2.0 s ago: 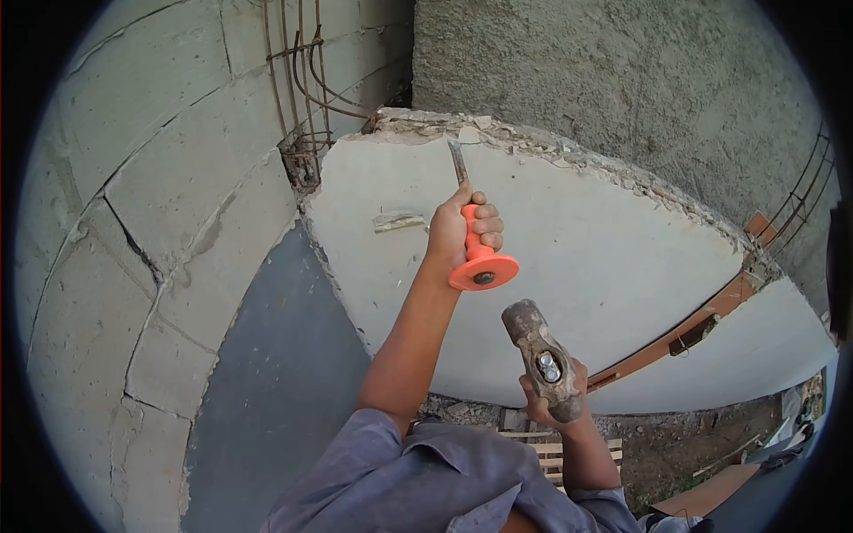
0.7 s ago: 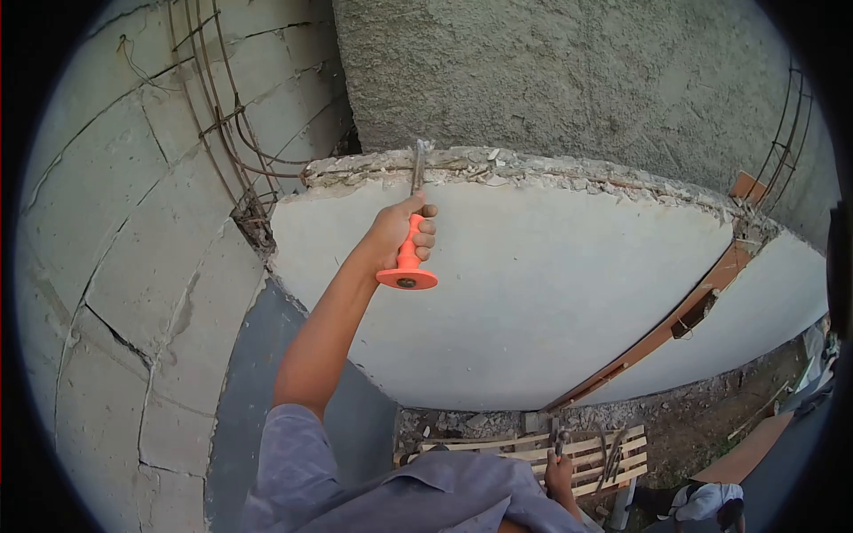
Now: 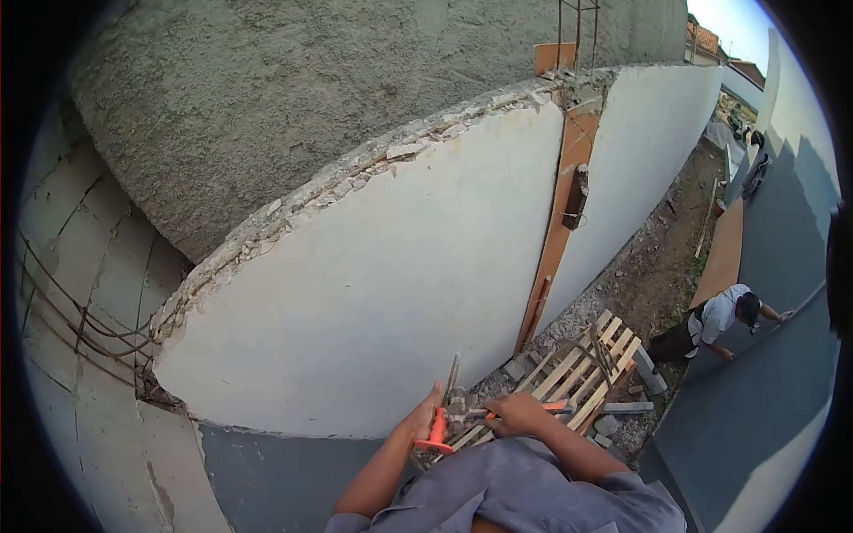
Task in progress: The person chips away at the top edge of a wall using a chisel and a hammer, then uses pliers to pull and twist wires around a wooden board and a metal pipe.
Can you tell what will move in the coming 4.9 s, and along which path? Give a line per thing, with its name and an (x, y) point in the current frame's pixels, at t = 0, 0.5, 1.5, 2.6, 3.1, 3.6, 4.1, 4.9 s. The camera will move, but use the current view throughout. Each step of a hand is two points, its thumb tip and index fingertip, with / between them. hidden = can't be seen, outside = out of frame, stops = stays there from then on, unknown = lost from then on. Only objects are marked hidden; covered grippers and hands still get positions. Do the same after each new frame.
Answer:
chisel with orange grip and hand guard: (441, 413) (389, 455) (389, 517) (393, 530) (376, 510) (377, 482) (407, 435) (499, 365)
hammer with orange and black handle: (496, 413) (425, 420) (382, 469) (386, 495) (390, 471) (401, 457) (428, 438) (509, 383)
left hand: (444, 386)/(458, 405) (379, 450)/(402, 443) (363, 502)/(376, 499) (367, 512)/(380, 512) (363, 481)/(373, 487) (384, 462)/(386, 469) (420, 430)/(420, 438) (502, 361)/(510, 358)
right hand: (486, 422)/(496, 411) (384, 335)/(369, 314) (213, 298)/(216, 259) (199, 310)/(198, 265) (285, 226)/(293, 189) (377, 215)/(379, 177) (456, 441)/(443, 419) (504, 387)/(504, 381)

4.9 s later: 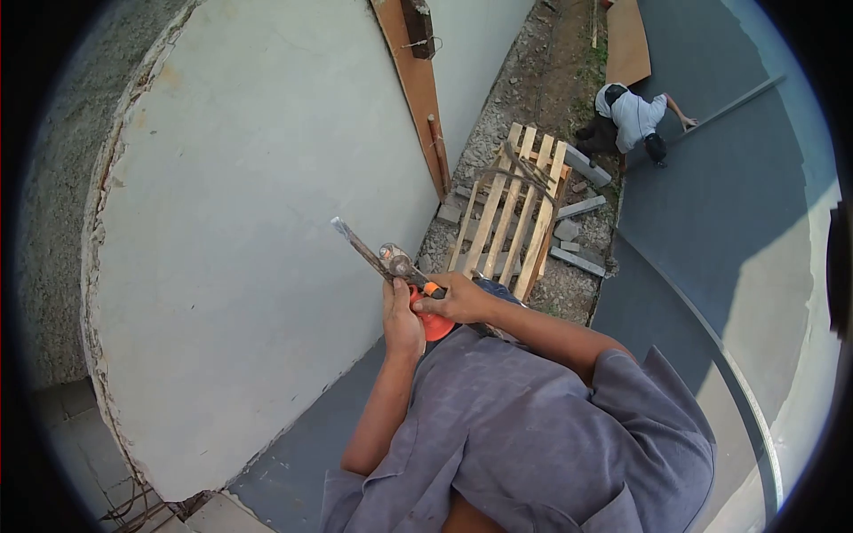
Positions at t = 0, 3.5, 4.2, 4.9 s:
chisel with orange grip and hand guard: (397, 284) (536, 204) (536, 204) hidden
hammer with orange and black handle: (426, 285) (525, 192) stops
long metal pliers: (536, 175) (534, 174) (554, 200) (542, 169)
left hand: (396, 278)/(407, 266) (323, 44)/(294, 47) (258, 25)/(223, 35) outside/(170, 4)
right hand: (417, 309)/(416, 295) (540, 177)/(539, 164) (549, 197)/(553, 200) (541, 176)/(539, 172)

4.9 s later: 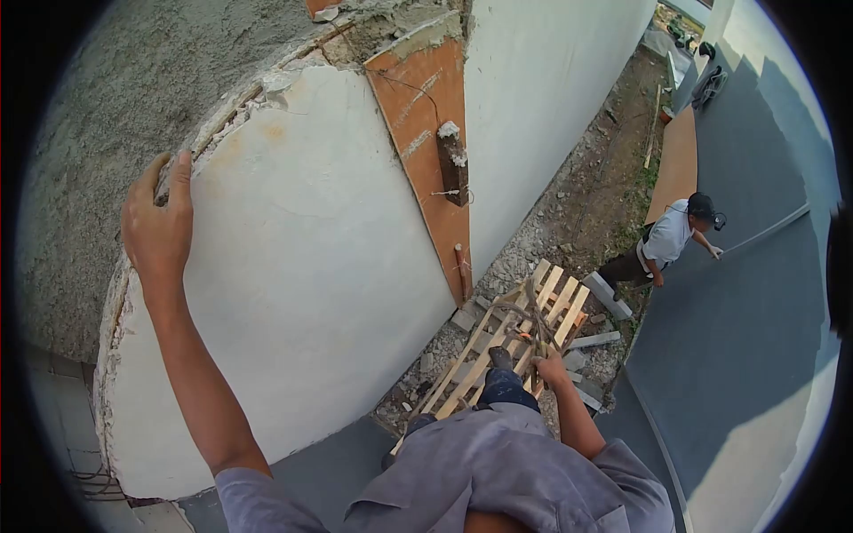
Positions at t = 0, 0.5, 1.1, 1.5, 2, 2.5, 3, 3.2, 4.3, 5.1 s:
long metal pliers: (542, 344) (506, 218) (693, 94) (673, 82) (646, 69) (506, 217) (497, 220) (497, 221) (488, 222) (500, 223)
left hand: (188, 155)/(160, 156) (198, 108)/(184, 138) (196, 115)/(180, 141) (193, 118)/(185, 141) (195, 116)/(178, 138) (196, 116)/(178, 141) (192, 121)/(172, 146) (190, 123)/(171, 145) (203, 114)/(196, 139) (200, 115)/(187, 137)
right hand: (534, 360)/(535, 354) (509, 235)/(506, 225) (739, 126)/(726, 69) (745, 109)/(714, 52) (668, 39)/(633, 20) (500, 227)/(497, 218) (494, 223)/(487, 223) (494, 225)/(487, 224) (488, 223)/(481, 228) (499, 232)/(502, 227)

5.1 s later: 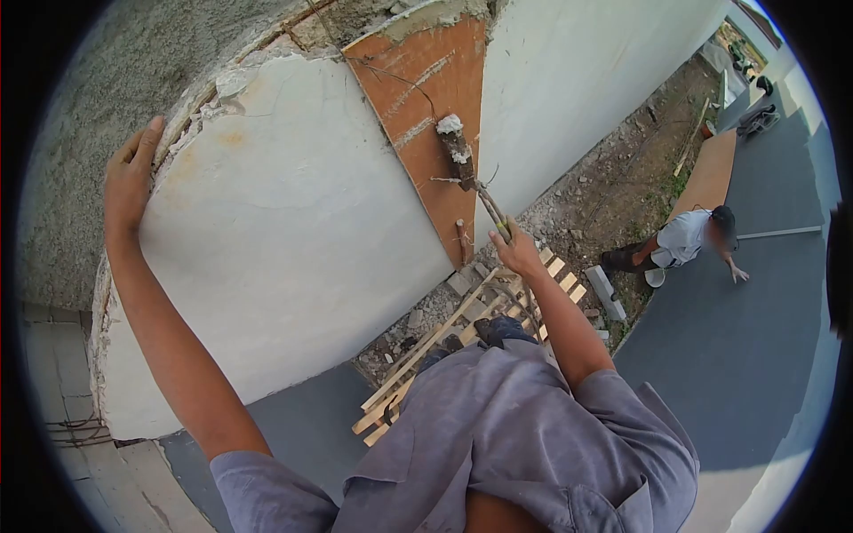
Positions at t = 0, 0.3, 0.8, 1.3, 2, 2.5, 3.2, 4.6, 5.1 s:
right hand: (495, 233)/(500, 226) (483, 246)/(497, 233) (491, 248)/(485, 227) (500, 230)/(489, 243) (483, 250)/(487, 245) (483, 248)/(488, 249) (516, 250)/(512, 236) unknown

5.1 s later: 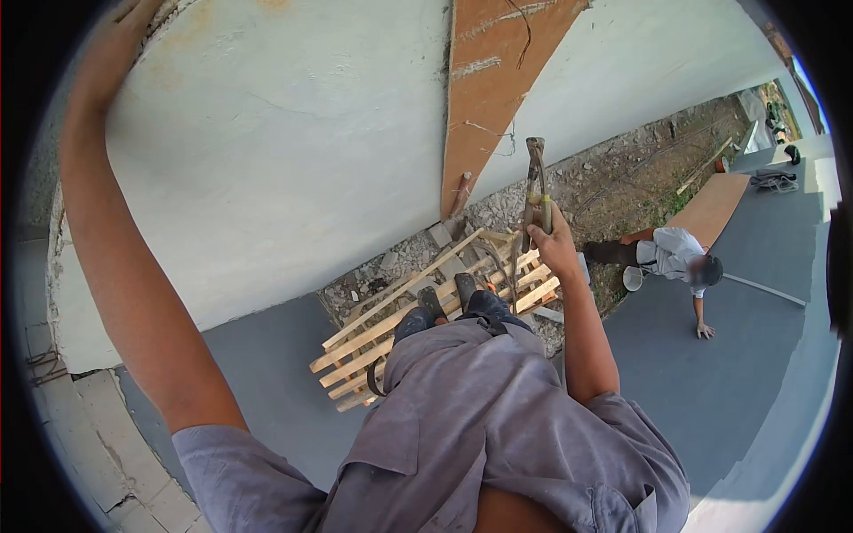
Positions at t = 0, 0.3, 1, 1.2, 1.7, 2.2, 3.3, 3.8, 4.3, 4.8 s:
long metal pliers: (537, 191) (533, 183) (531, 158) (538, 157) (541, 129) (557, 155) (550, 151) (544, 138) (531, 118) (545, 151)
right hand: (531, 230)/(530, 202) (528, 217)/(529, 189) (517, 147)/(518, 146) (528, 149)/(524, 151) (528, 146)/(533, 145) (532, 162)/(540, 157) (524, 162)/(528, 163) (521, 138)/(527, 140) (525, 138)/(532, 135) (521, 155)/(527, 155)

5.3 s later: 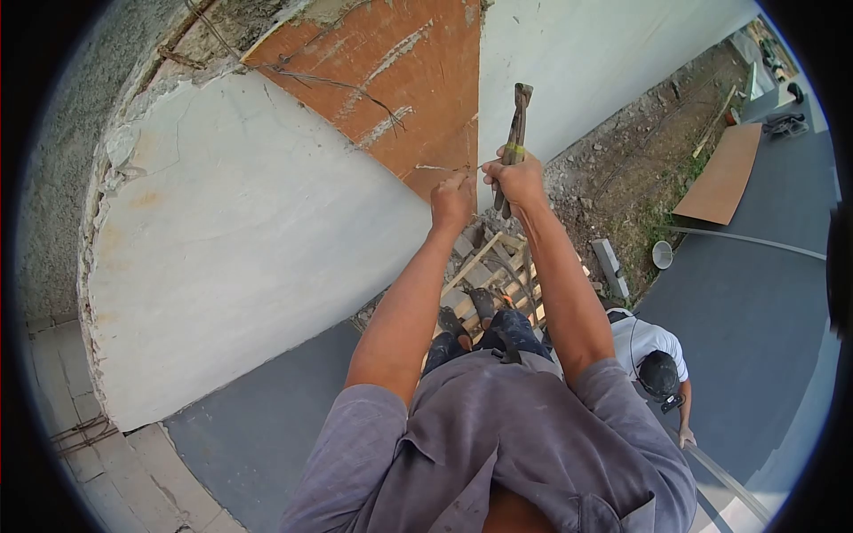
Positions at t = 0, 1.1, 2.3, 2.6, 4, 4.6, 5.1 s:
long metal pliers: (513, 144) (505, 162) (522, 156) (510, 141) (463, 145) (465, 221) (526, 277)
thin tie wire: (462, 168) (457, 171) (469, 172) (459, 168) (443, 172) (413, 182) (407, 181)
left hand: (470, 180)/(467, 179) (448, 176)/(450, 180) (463, 176)/(464, 178) (460, 181)/(459, 182) (477, 184)/(484, 182) (405, 189)/(416, 191) (399, 191)/(411, 197)
right hand: (486, 166)/(495, 158) (476, 176)/(484, 173) (493, 174)/(503, 167) (483, 165)/(494, 154) (458, 174)/(463, 166) (443, 238)/(449, 240) (518, 287)/(519, 289)

